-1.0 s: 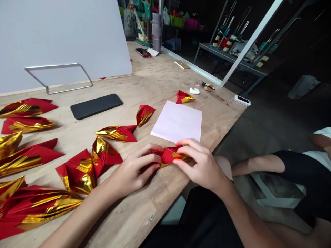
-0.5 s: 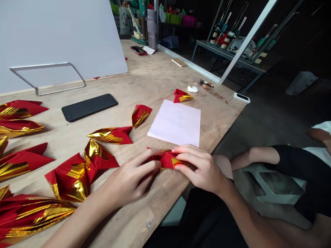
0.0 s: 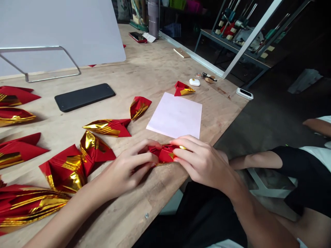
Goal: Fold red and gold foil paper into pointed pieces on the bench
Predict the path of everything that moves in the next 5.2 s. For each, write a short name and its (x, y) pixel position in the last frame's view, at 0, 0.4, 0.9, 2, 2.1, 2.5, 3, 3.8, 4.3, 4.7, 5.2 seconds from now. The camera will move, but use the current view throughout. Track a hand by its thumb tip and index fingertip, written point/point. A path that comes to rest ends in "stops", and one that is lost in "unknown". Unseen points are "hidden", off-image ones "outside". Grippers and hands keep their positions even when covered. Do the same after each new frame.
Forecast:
red and gold folded foil piece: (165, 153) (169, 153) (165, 155) (165, 155) (164, 156) (161, 154) (158, 150) (157, 149) (156, 150) (159, 150) (190, 148)
red and gold pointed foil piece: hidden hidden hidden (151, 149) (151, 149) (150, 146) (150, 144) (149, 142) (149, 142) (152, 141) (164, 156)
left hand: (152, 161)/(159, 167) (153, 160)/(158, 166) (154, 162)/(159, 164) (153, 168)/(163, 167) (152, 169)/(162, 167) (151, 166)/(159, 162) (151, 157)/(145, 150) (152, 159)/(155, 158) (145, 157)/(152, 155) unknown
right hand: (179, 155)/(171, 156) (184, 153)/(179, 159) (180, 159)/(169, 159) (175, 161)/(168, 162) (175, 161)/(167, 162) (173, 160)/(165, 162) (170, 158)/(164, 160) (169, 161)/(161, 159) (172, 159)/(161, 159) (176, 159)/(164, 159) (202, 150)/(201, 150)

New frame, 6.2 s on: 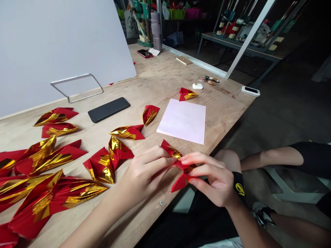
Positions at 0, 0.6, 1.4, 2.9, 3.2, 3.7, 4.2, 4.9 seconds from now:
red and gold folded foil piece: (183, 175) (177, 160) (171, 157) stops
left hand: (172, 165)/(177, 162) (164, 150)/(163, 153) (163, 156)/(168, 152) (164, 157)/(163, 159) (166, 158)/(166, 159) (167, 158)/(165, 152) (165, 152)/(163, 151) (164, 152)/(165, 151)
right hand: (191, 177)/(189, 180) (189, 163)/(186, 165) (184, 161)/(178, 162) (180, 159)/(174, 160) (179, 160)/(172, 162) (177, 162)/(171, 163) (177, 165)/(172, 165) (181, 152)/(175, 154)

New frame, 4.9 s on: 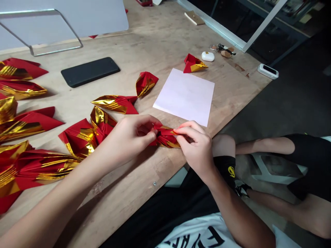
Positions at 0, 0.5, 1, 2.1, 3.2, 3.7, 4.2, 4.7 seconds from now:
red and gold folded foil piece: (165, 136) (167, 126) (171, 125) (169, 128) (166, 122) stops
left hand: (159, 131)/(161, 130) (166, 126)/(164, 110) (167, 125)/(168, 117) (167, 131)/(164, 135) (164, 126)/(162, 125) (162, 128)/(162, 127) (164, 131)/(162, 131) (164, 128)/(163, 130)
right hand: (180, 133)/(172, 134) (183, 128)/(175, 121) (185, 129)/(181, 123) (179, 128)/(177, 119) (179, 130)/(173, 133) (178, 131)/(171, 133) (174, 131)/(169, 134) (172, 129)/(169, 129)

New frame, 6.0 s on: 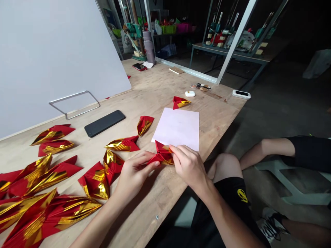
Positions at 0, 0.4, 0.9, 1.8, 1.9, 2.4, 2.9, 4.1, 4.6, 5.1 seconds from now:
red and gold folded foil piece: (163, 155) (162, 155) (159, 155) (158, 151) (160, 151) (159, 150) (159, 150) (154, 152) stops
left hand: (161, 161)/(162, 162) (160, 161)/(161, 164) (160, 160)/(159, 163) (157, 158)/(156, 153) (157, 158)/(156, 154) (156, 158)/(157, 154) (156, 158)/(157, 153) (150, 162)/(151, 156) (146, 158)/(152, 157) (153, 157)/(155, 154)
right hand: (176, 151)/(168, 147) (174, 151)/(167, 149) (168, 152)/(161, 146) (169, 148)/(163, 146) (170, 148)/(165, 147) (170, 148)/(170, 152) (167, 151)/(167, 151) (155, 156)/(156, 153) (157, 154)/(156, 154) (161, 156)/(160, 154)

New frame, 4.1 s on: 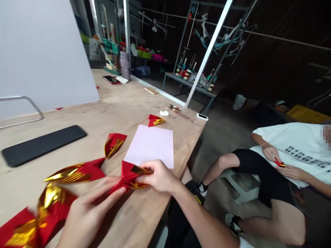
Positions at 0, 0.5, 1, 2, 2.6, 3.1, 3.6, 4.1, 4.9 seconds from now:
red and gold folded foil piece: (132, 177) (134, 179) (134, 176) (139, 177) (132, 175) (131, 174) (133, 177) (135, 175) (134, 173)
left hand: (127, 190)/(128, 183) (124, 186)/(130, 184) (130, 184)/(132, 179) (136, 188)/(137, 183) (130, 184)/(129, 180) (129, 185)/(126, 179) (133, 187)/(133, 186) (133, 184)/(134, 182) (131, 183)/(131, 177)
right hand: (133, 182)/(133, 178) (135, 180)/(133, 179) (140, 181)/(138, 179) (141, 182)/(139, 179) (136, 171)/(132, 175) (147, 166)/(139, 167) (143, 171)/(138, 175) (144, 171)/(137, 170) (141, 179)/(140, 180)

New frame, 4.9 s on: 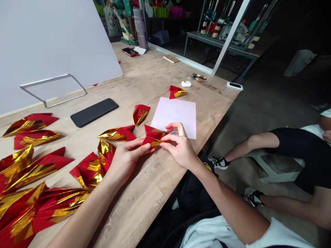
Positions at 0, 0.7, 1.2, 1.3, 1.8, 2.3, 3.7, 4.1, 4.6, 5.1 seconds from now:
red and gold folded foil piece: (155, 137) (155, 135) (157, 136) (157, 135) (155, 136) (157, 135) (160, 135) (160, 137) (162, 142) (162, 142)
small red and gold folded foil piece: (177, 92) (177, 92) (177, 92) (177, 92) (177, 92) (177, 92) (177, 91) (173, 109) (198, 145) (172, 150)
left hand: (153, 145)/(153, 141) (150, 142)/(148, 140) (152, 143)/(150, 139) (151, 143)/(149, 139) (152, 143)/(151, 140) (150, 144)/(150, 141) (148, 143)/(145, 142) (151, 143)/(148, 143) (157, 148)/(144, 133) (155, 159)/(156, 136)
right hand: (161, 143)/(160, 144) (161, 140)/(163, 136) (165, 137)/(168, 138) (165, 137)/(167, 138) (167, 140)/(167, 138) (172, 139)/(171, 138) (178, 98)/(176, 90) (175, 110)/(165, 101) (214, 151)/(212, 141) (191, 147)/(193, 134)

